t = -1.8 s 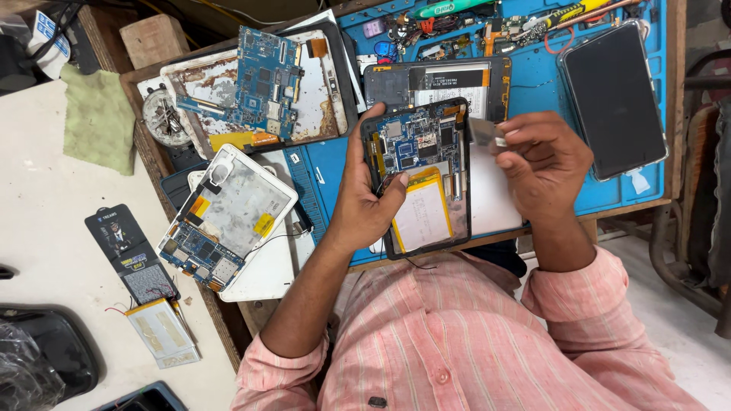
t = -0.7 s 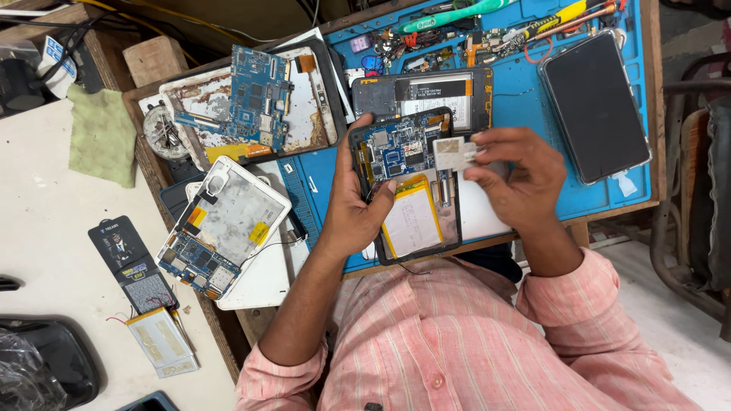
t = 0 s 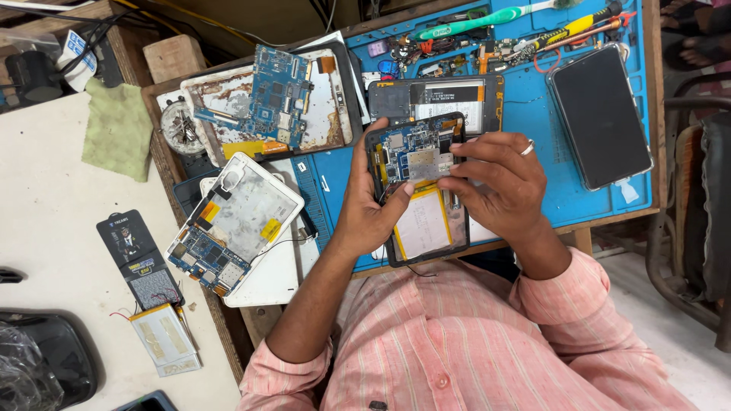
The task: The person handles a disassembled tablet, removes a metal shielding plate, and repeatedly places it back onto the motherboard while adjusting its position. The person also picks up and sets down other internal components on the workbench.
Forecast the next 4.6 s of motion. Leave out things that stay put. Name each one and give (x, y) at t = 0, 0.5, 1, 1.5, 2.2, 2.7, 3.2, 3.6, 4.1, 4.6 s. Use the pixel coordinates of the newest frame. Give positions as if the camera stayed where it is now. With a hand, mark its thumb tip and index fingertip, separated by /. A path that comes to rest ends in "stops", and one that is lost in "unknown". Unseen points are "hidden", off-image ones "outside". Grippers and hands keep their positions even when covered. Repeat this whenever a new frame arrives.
small metal shielding plate: (429, 163) (420, 164) stops
left hand: (411, 183)/(383, 122) (407, 177)/(384, 123) (407, 178)/(384, 123) (403, 173)/(383, 123) stops
right hand: (436, 183)/(456, 171) (426, 182)/(446, 170) (424, 181)/(443, 169) (424, 176)/(440, 164) (425, 176)/(437, 161) (429, 178)/(442, 153) (430, 175)/(438, 150) stops

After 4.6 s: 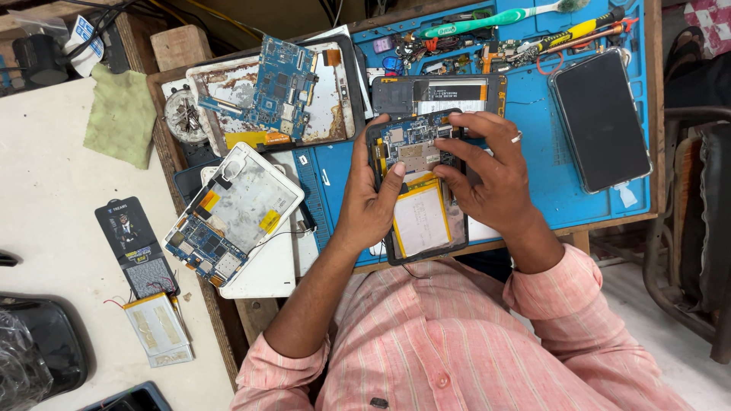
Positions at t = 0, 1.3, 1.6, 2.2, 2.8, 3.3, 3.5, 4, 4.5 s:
left hand: (403, 163)/(387, 118) (388, 160)/(387, 117) (368, 165)/(386, 119) (406, 180)/(387, 118) stops

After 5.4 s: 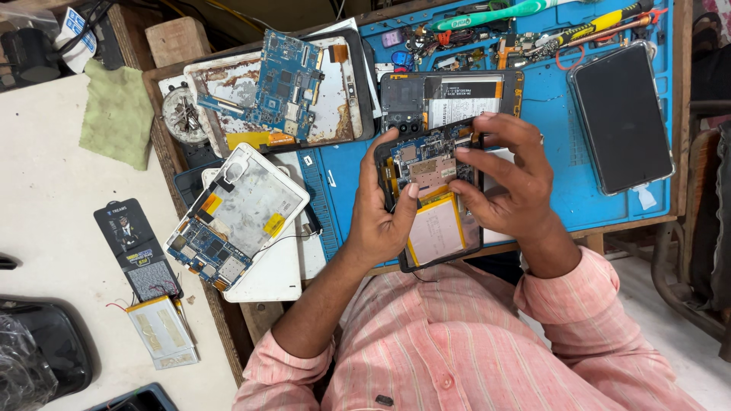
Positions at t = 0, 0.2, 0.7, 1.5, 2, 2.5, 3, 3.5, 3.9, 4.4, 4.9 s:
opened black tablet with yellow-edged battery: (433, 195) (436, 200) (440, 201) (431, 216) (425, 212) (435, 198) (437, 197) (439, 201) (438, 203) (440, 197) (443, 189)
small metal shielding plate: (433, 172) (437, 185) (435, 186) (412, 178) (407, 173) (429, 168) (435, 167) (434, 168) (437, 171) (537, 117) (548, 117)
left hand: (414, 186)/(392, 134) (415, 199)/(391, 148) (417, 195)/(395, 144) (401, 180)/(394, 134) (396, 175)/(394, 134) (410, 176)/(394, 133) (418, 175)/(394, 123) (408, 172)/(390, 119) (411, 173)/(393, 121) (416, 174)/(395, 120) (422, 178)/(399, 120)
right hand: (445, 183)/(459, 151) (453, 195)/(486, 149) (459, 199)/(495, 166) (473, 226)/(474, 180) (474, 233)/(468, 175) (473, 183)/(477, 147) (453, 181)/(459, 151) (450, 183)/(457, 155) (452, 189)/(460, 160) (540, 152)/(566, 129) (542, 139)/(565, 136)

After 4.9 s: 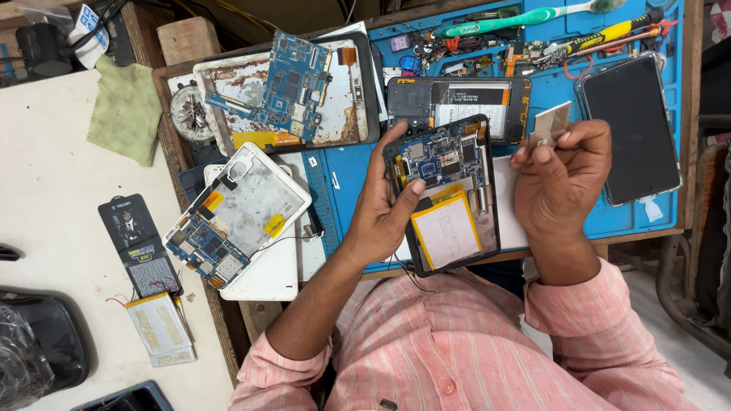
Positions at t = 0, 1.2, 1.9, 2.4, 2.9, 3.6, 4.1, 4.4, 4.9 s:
opened black tablet with yellow-edged battery: (444, 194) (443, 191) (444, 191) (445, 192) (442, 197) (441, 197) (436, 198) (435, 210) (428, 211)
small metal shielding plate: (551, 126) (515, 127) (521, 139) (554, 135) (560, 134) (567, 131) (578, 135) (630, 128) (626, 86)
left hand: (424, 182)/(402, 124) (417, 180)/(404, 132) (418, 177)/(405, 129) (415, 178)/(403, 130) (410, 177)/(399, 130) (407, 174)/(395, 126) (409, 175)/(398, 126) (413, 185)/(411, 141) (399, 181)/(406, 145)
right hand: (544, 147)/(567, 145) (511, 158)/(529, 131) (561, 138)/(544, 146) (594, 130)/(568, 143) (597, 133)/(571, 144) (592, 131)/(570, 144) (582, 145)/(571, 156) (609, 139)/(626, 142) (632, 94)/(647, 88)

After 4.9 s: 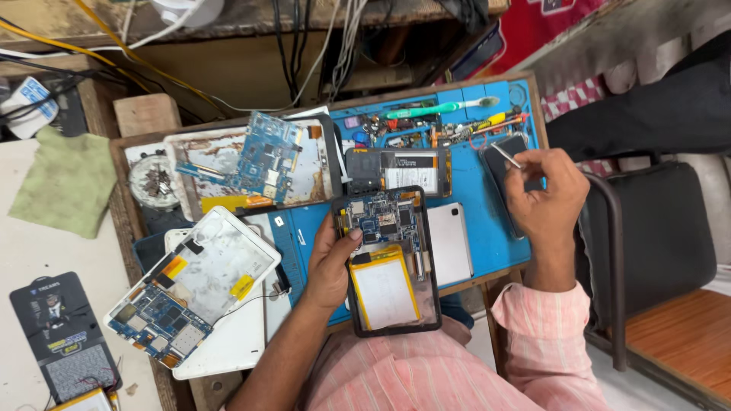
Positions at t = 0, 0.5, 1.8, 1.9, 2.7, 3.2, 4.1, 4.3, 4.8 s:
opened black tablet with yellow-edged battery: (386, 258) (383, 253) (388, 233) (391, 232) (394, 255) (407, 240) (395, 230) stops
small metal shielding plate: (506, 156) (417, 138) stops
loose blue L-shaped motherboard: (268, 159) (268, 159) (268, 159) (268, 159) (269, 149) (455, 249) (409, 239) stops
left hand: (359, 234)/(361, 204) (358, 227)/(365, 209) (388, 262)/(376, 219) (388, 264)/(374, 220) (390, 273)/(358, 204) (396, 263)/(366, 195) (381, 241)/(349, 191) (383, 245)/(346, 191) (378, 243)/(353, 194)
right hand: (514, 161)/(522, 157) (455, 130)/(466, 106) (427, 196)/(436, 172) (405, 191)/(414, 161) (287, 200)/(247, 119) (490, 285)/(433, 228) (439, 251)/(445, 209) (440, 240)/(444, 207) (443, 234)/(449, 207)

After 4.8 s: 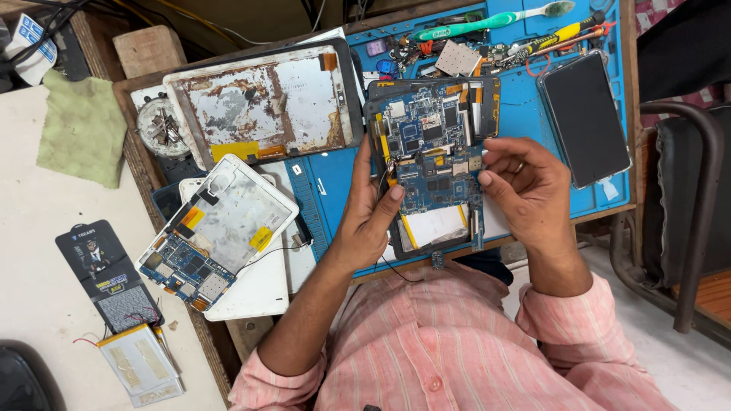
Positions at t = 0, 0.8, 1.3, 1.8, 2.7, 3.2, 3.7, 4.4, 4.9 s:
small metal shielding plate: (458, 59) (458, 59) (458, 59) (458, 59) (458, 59) (458, 59) (458, 59) (458, 59) (444, 65)
loose blue L-shaped motherboard: (440, 182) (441, 180) (440, 180) (439, 183) (435, 190) stops
right hand: (479, 177)/(489, 144) (481, 175)/(493, 150) (483, 175)/(492, 152) (482, 178)/(494, 155) (474, 180)/(482, 155) (473, 182)/(481, 159) (471, 185)/(480, 162) (504, 116)/(514, 91) (464, 70)/(474, 43)

